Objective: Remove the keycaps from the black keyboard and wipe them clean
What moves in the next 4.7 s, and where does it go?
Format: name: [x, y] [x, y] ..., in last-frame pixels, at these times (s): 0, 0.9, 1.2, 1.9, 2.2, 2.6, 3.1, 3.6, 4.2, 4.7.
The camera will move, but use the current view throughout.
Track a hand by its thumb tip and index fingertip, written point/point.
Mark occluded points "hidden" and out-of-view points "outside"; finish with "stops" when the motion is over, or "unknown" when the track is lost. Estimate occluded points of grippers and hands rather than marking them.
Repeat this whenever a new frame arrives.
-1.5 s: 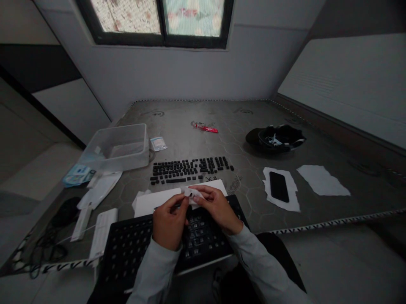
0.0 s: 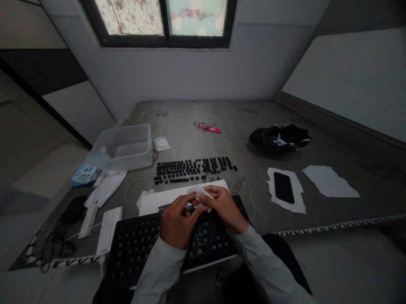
left hand: [205, 206]/[198, 197] [194, 200]/[193, 199] [197, 201]/[194, 197] [197, 204]/[197, 203] [192, 202]/[193, 201] [193, 200]/[190, 199] [191, 201]/[189, 194] [194, 201]/[194, 202] [197, 203]/[194, 199] [196, 204]/[198, 198]
right hand: [198, 198]/[195, 192] [197, 199]/[195, 195] [199, 196]/[196, 192] [198, 197]/[206, 199] [200, 198]/[199, 192] [212, 183]/[201, 189] [197, 199]/[194, 200] [199, 195]/[196, 193] [199, 194]/[195, 190] [200, 197]/[196, 183]

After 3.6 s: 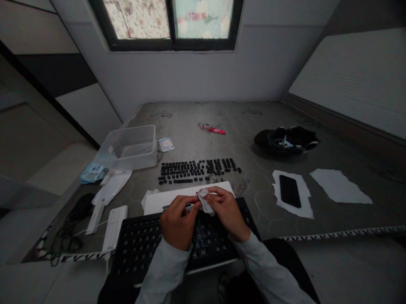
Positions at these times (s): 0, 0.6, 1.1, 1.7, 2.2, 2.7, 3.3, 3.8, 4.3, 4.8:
white cleaning wipe: [206, 201] [208, 202] [204, 200] [206, 203] [205, 202] [207, 204] [209, 194] [204, 202] [204, 204] [215, 193]
left hand: [198, 201]/[199, 202] [202, 203]/[198, 199] [201, 204]/[203, 198] [201, 204]/[199, 198] [200, 202]/[198, 191] [200, 203]/[200, 199] [199, 202]/[197, 203] [200, 204]/[203, 204] [196, 203]/[196, 200] [201, 202]/[198, 202]
right hand: [204, 195]/[201, 193] [204, 195]/[200, 190] [205, 197]/[200, 183] [206, 191]/[200, 187] [208, 192]/[197, 187] [202, 198]/[198, 193] [208, 190]/[203, 185] [201, 196]/[200, 195] [200, 199]/[197, 199] [215, 185]/[211, 185]

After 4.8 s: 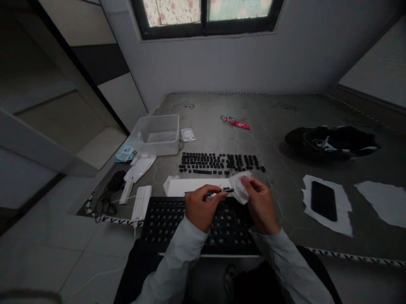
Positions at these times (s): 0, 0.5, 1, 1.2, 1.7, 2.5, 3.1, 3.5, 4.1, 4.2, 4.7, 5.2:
white cleaning wipe: [240, 187] [231, 192] [235, 187] [234, 186] [232, 189] [228, 193] stops
long black keycap: [227, 190] [223, 187] [219, 185] [220, 186] [228, 191] [275, 217] [272, 220] stops
left hand: [225, 193]/[221, 192] [222, 188]/[224, 193] [216, 184]/[215, 184] [216, 184]/[215, 182] [226, 191]/[228, 188] [235, 212]/[238, 211] [234, 212]/[236, 211] stops
right hand: [241, 179]/[235, 178] [224, 190]/[223, 185] [234, 183]/[229, 177] [233, 186]/[229, 180] [229, 195]/[230, 188] [277, 220]/[276, 217] [271, 220]/[272, 220] stops

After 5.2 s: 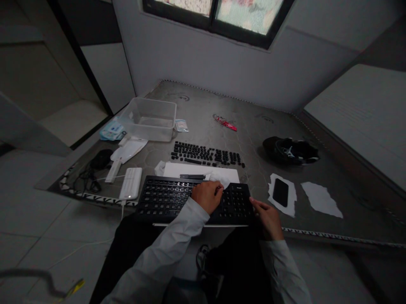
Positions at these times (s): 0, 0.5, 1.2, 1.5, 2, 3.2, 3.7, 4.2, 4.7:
left hand: [222, 189]/[223, 189] [223, 189]/[223, 190] [224, 189]/[223, 189] [224, 189]/[223, 190] [224, 189]/[224, 190] [223, 187]/[223, 188] [217, 183]/[215, 181] [227, 187]/[229, 186] [220, 179]/[219, 178]
right hand: [250, 198]/[249, 202] [249, 198]/[247, 199] [248, 197]/[243, 200] [248, 197]/[243, 201] [247, 196]/[243, 201] [251, 202]/[258, 201] [242, 196]/[241, 191] [232, 189]/[234, 178] [232, 192]/[235, 179]

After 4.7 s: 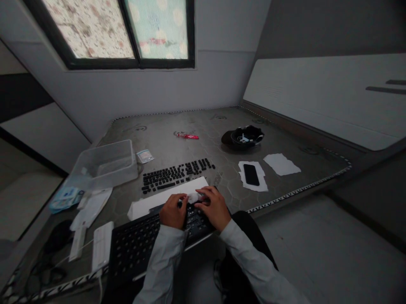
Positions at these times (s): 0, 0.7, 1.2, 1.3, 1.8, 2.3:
left hand: [186, 197]/[186, 196] [189, 201]/[190, 198] [185, 200]/[186, 196] [184, 199]/[185, 200] [190, 201]/[190, 211] [192, 200]/[191, 210]
right hand: [197, 204]/[195, 192] [239, 225]/[235, 222] [244, 223]/[243, 234] [241, 223]/[243, 233] [237, 219]/[248, 231] [240, 220]/[241, 215]

